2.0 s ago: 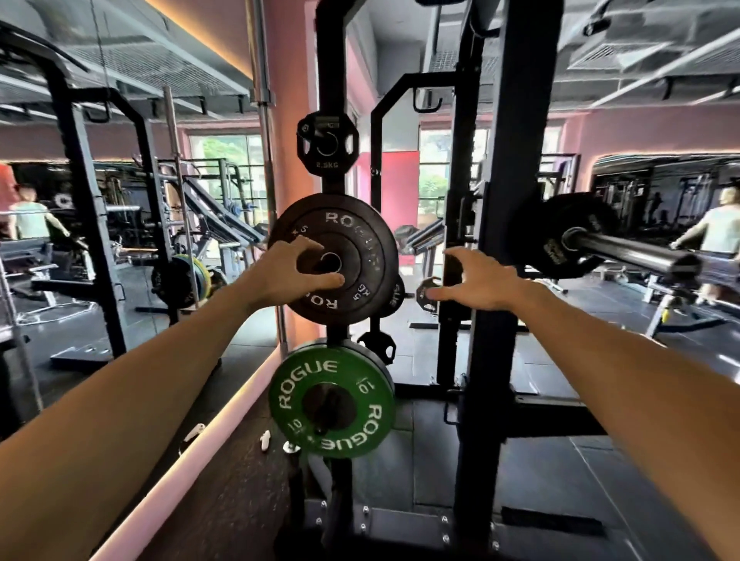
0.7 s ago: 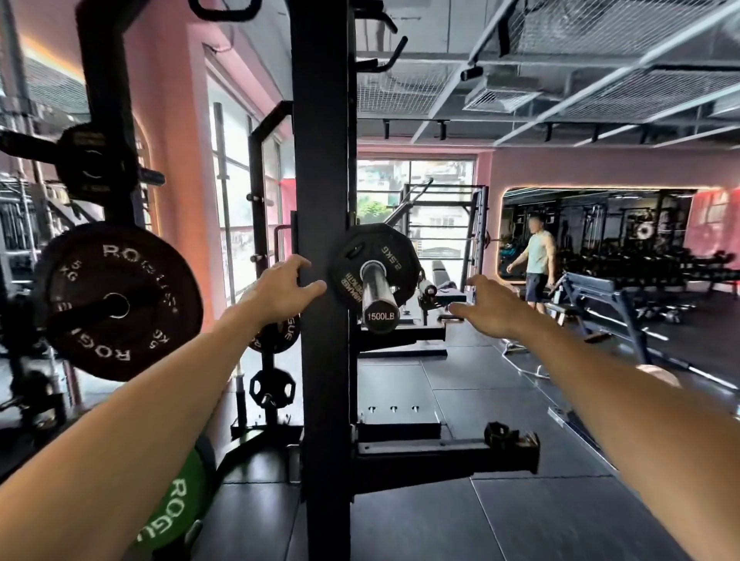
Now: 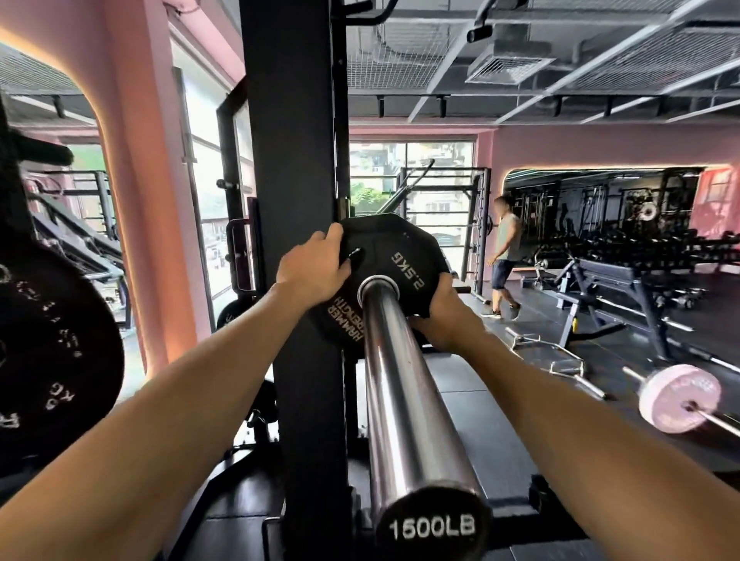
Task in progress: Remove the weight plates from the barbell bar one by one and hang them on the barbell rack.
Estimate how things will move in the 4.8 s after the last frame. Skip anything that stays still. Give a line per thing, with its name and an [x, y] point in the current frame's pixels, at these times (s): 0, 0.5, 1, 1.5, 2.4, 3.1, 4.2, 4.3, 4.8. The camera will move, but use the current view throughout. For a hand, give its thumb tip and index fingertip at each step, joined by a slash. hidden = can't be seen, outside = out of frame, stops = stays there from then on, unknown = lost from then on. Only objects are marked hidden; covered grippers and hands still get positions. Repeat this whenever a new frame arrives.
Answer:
black 2.5 kg Hammer Strength plate: [379, 286] [382, 302] [406, 409] hidden hidden hidden outside outside outside
left hand: [350, 260]/[334, 245] [332, 305]/[321, 282] [298, 372]/[295, 366] unknown
right hand: [409, 318]/[434, 284] [436, 301]/[437, 268] [521, 405]/[532, 367] unknown

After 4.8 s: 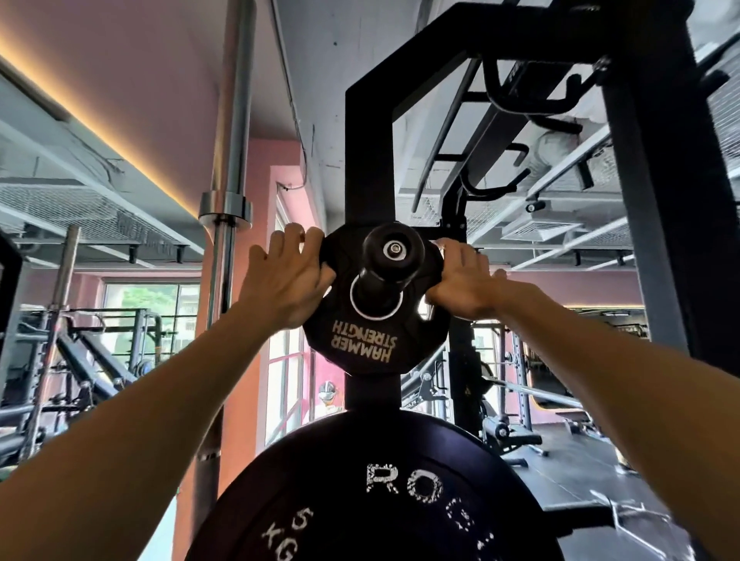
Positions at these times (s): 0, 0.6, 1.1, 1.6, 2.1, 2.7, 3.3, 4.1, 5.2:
left hand: [326, 262]/[312, 243] [373, 411]/[329, 348] unknown
right hand: [431, 295]/[438, 241] [505, 417]/[504, 333] unknown

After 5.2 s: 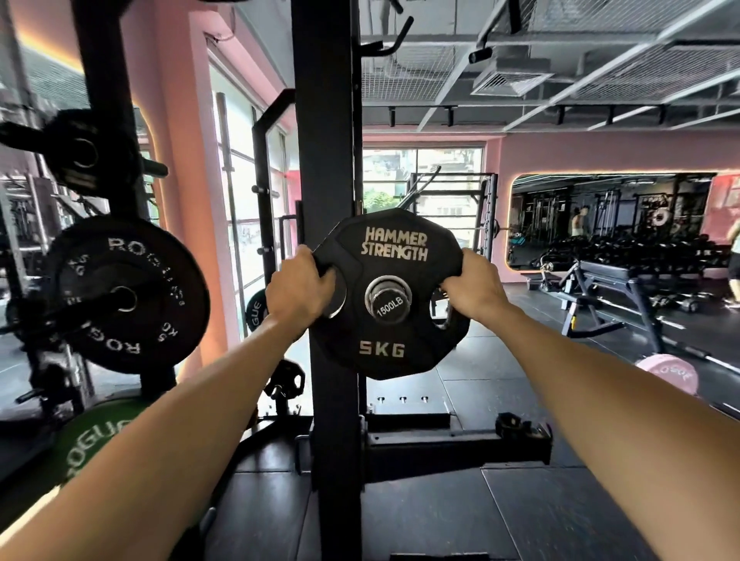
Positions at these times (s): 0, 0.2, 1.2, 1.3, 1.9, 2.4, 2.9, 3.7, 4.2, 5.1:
black 5 kg Hammer Strength plate: [388, 295] [387, 314] outside outside [1, 316] [78, 317] [132, 317] [158, 304] [110, 300] [119, 301]
left hand: [329, 267]/[311, 268] [308, 284]/[290, 279] outside outside outside outside [60, 295]/[52, 284] [90, 287]/[86, 273] [19, 307]/[36, 291] outside
right hand: [453, 281]/[448, 269] [464, 295]/[457, 281] outside outside [6, 303]/outside [80, 305]/[69, 302] [131, 307]/[142, 300] [146, 300]/[171, 277] [78, 314]/[113, 289] outside/[44, 299]

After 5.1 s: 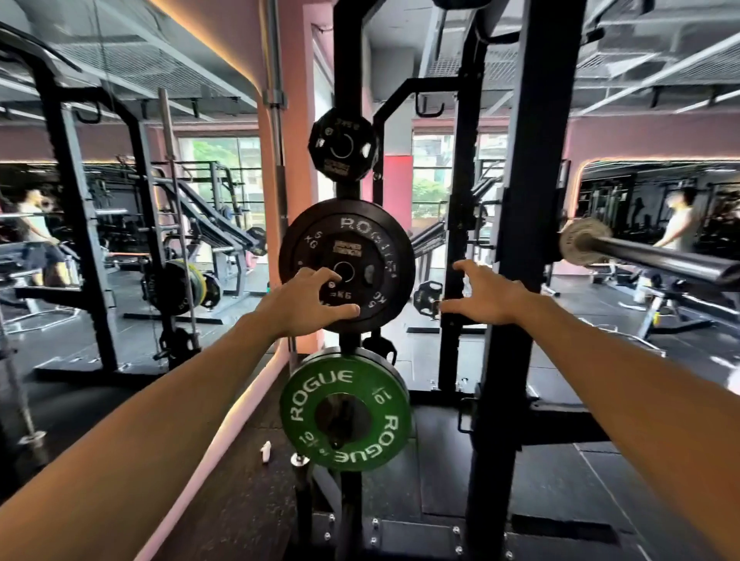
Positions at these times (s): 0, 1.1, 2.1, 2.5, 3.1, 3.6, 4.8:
small white Rogue plate: [585, 242] [585, 242] [585, 242] [580, 241] [619, 250] [721, 275] [394, 270]
left hand: [361, 310]/[341, 282] [718, 273]/[677, 241] [566, 240]/[552, 233] [564, 241]/[556, 241] [601, 246]/[593, 245] [690, 267]/[678, 264] [359, 260]/[349, 261]
right hand: [437, 303]/[453, 261] outside [612, 237]/[612, 232] [596, 234]/[600, 240] [641, 244]/[643, 252] outside [429, 257]/[429, 267]

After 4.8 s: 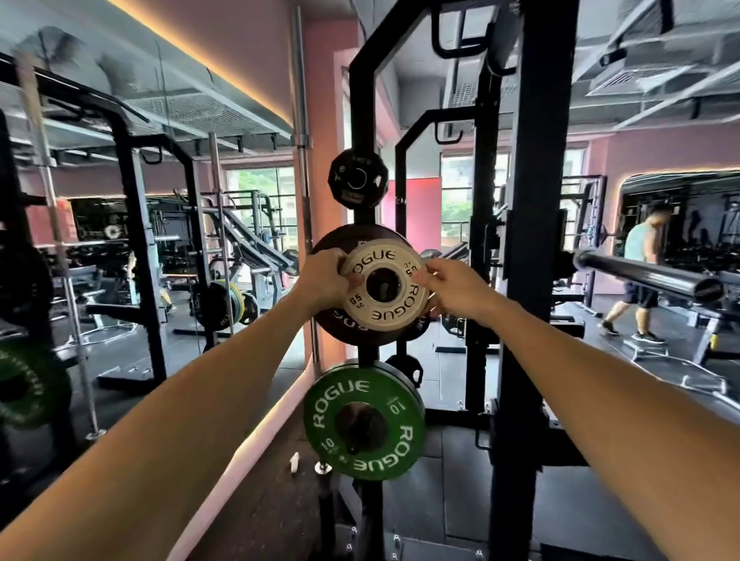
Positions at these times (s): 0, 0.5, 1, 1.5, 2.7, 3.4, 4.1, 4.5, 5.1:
small white Rogue plate: [384, 285] [338, 280] [340, 294] [348, 295] [352, 289] [333, 273] [332, 198] [342, 171] [351, 177]
left hand: [357, 277]/[347, 277] [324, 276]/[318, 271] [331, 291]/[328, 287] [342, 293]/[338, 289] [346, 289]/[343, 286] [327, 271]/[323, 267] [326, 188]/[321, 184] [335, 161]/[331, 155] [346, 169]/[337, 161]
right hand: [412, 273]/[415, 282] [362, 272]/[364, 278] [361, 290]/[364, 295] [367, 293]/[370, 297] [370, 289]/[372, 293] [354, 268]/[356, 274] [353, 189]/[357, 195] [362, 164]/[366, 170] [370, 171]/[374, 178]

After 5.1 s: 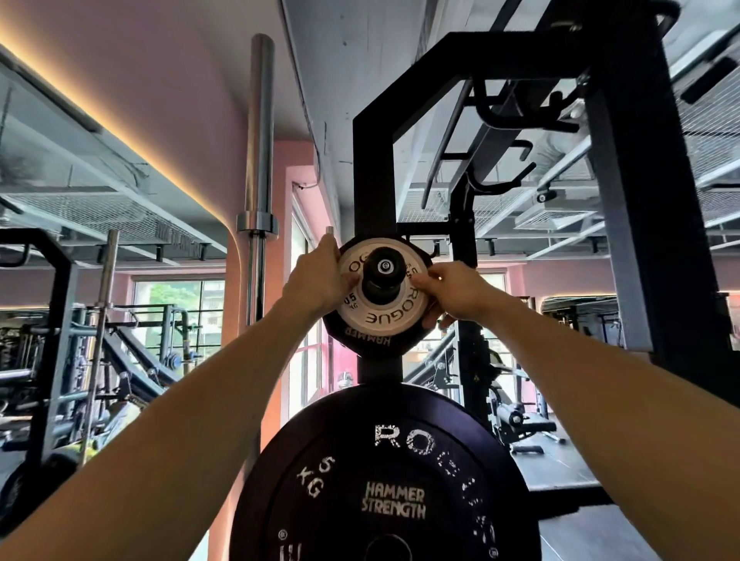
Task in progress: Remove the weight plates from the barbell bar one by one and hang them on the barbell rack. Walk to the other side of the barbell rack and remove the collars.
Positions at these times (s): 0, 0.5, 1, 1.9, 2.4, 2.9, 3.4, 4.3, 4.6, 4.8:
left hand: [359, 271]/[338, 256] [354, 291]/[336, 277] [418, 441]/[387, 418] unknown
right hand: [412, 278]/[416, 292] [408, 288]/[421, 313] [456, 410]/[474, 419] unknown

